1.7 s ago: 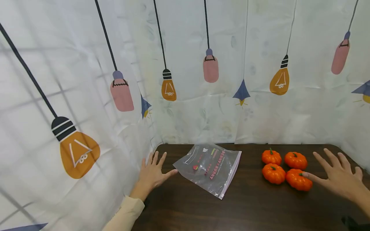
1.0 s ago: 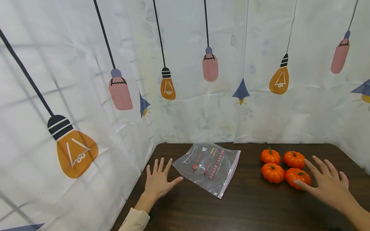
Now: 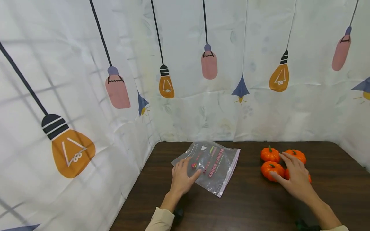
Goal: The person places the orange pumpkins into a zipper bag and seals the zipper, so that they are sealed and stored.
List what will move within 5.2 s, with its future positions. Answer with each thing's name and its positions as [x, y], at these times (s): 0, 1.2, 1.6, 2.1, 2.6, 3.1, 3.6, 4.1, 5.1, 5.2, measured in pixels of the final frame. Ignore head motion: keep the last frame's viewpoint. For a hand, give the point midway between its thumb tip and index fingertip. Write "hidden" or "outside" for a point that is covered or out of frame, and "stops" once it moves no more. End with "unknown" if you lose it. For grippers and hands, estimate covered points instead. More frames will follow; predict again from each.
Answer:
small orange pumpkin: [272, 171] [270, 169] [268, 169] [264, 169] [260, 168] [260, 169] [259, 169] [259, 169] [258, 165] [258, 164]
left hand: [191, 165] [214, 177] [217, 185] [216, 188] [213, 189] [213, 189] [212, 189] [212, 189] [214, 178] [215, 178]
right hand: [272, 164] [263, 165] [261, 166] [256, 167] [253, 166] [254, 168] [256, 170] [255, 170] [255, 165] [254, 165]

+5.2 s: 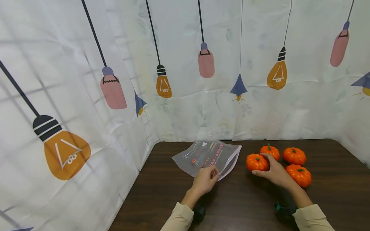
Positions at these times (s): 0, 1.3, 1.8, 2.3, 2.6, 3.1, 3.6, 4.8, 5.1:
clear plastic zipper bag: [208, 159] [210, 158] [212, 158] [214, 158] [214, 158] [216, 158] [216, 158] [218, 160] [218, 160]
small orange pumpkin: [257, 163] [252, 161] [246, 164] [244, 166] [244, 166] stops
left hand: [214, 178] [216, 177] [218, 177] [220, 178] [221, 177] [222, 177] [223, 177] [226, 182] [226, 182]
right hand: [253, 164] [250, 162] [245, 165] [242, 166] [241, 167] [239, 169] [239, 170] [242, 172] [242, 173]

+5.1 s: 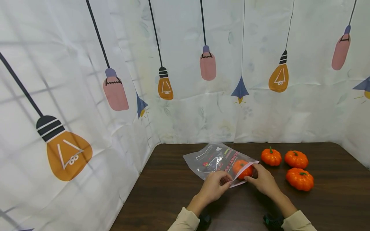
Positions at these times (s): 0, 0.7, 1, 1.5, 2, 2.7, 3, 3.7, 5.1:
left hand: [228, 185] [227, 184] [226, 182] [224, 181] [224, 182] [223, 184] [221, 183] [218, 182] [221, 181]
right hand: [244, 176] [244, 175] [246, 174] [251, 170] [270, 162] [288, 160] [293, 162] [298, 170] [296, 175]

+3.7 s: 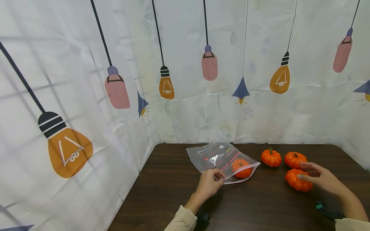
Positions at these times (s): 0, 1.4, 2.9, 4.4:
small orange pumpkin: [299, 180] [297, 178] [274, 173] [256, 178]
right hand: [298, 171] [296, 176] [273, 170] [251, 176]

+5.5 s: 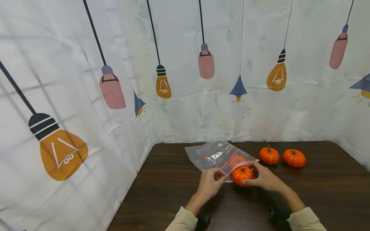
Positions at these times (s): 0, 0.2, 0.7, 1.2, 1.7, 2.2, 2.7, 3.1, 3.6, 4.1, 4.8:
small orange pumpkin: [242, 176] [242, 176] [239, 176] [236, 174] [233, 172] [230, 170] [227, 168] stops
right hand: [240, 174] [238, 174] [235, 174] [234, 175] [232, 175] [230, 176] [228, 175] [228, 174] [237, 176] [248, 169] [262, 160]

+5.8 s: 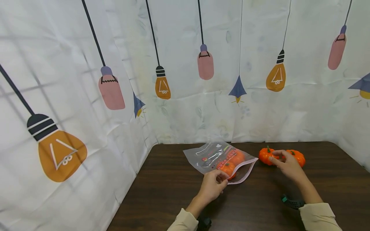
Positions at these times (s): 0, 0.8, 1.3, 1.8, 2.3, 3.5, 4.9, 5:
small orange pumpkin with a long stem: [268, 156] [269, 156] [268, 156] [269, 159] [268, 161] [268, 163] [260, 165] [260, 166]
right hand: [268, 157] [267, 155] [265, 156] [265, 160] [266, 162] [266, 164] [258, 165] [258, 166]

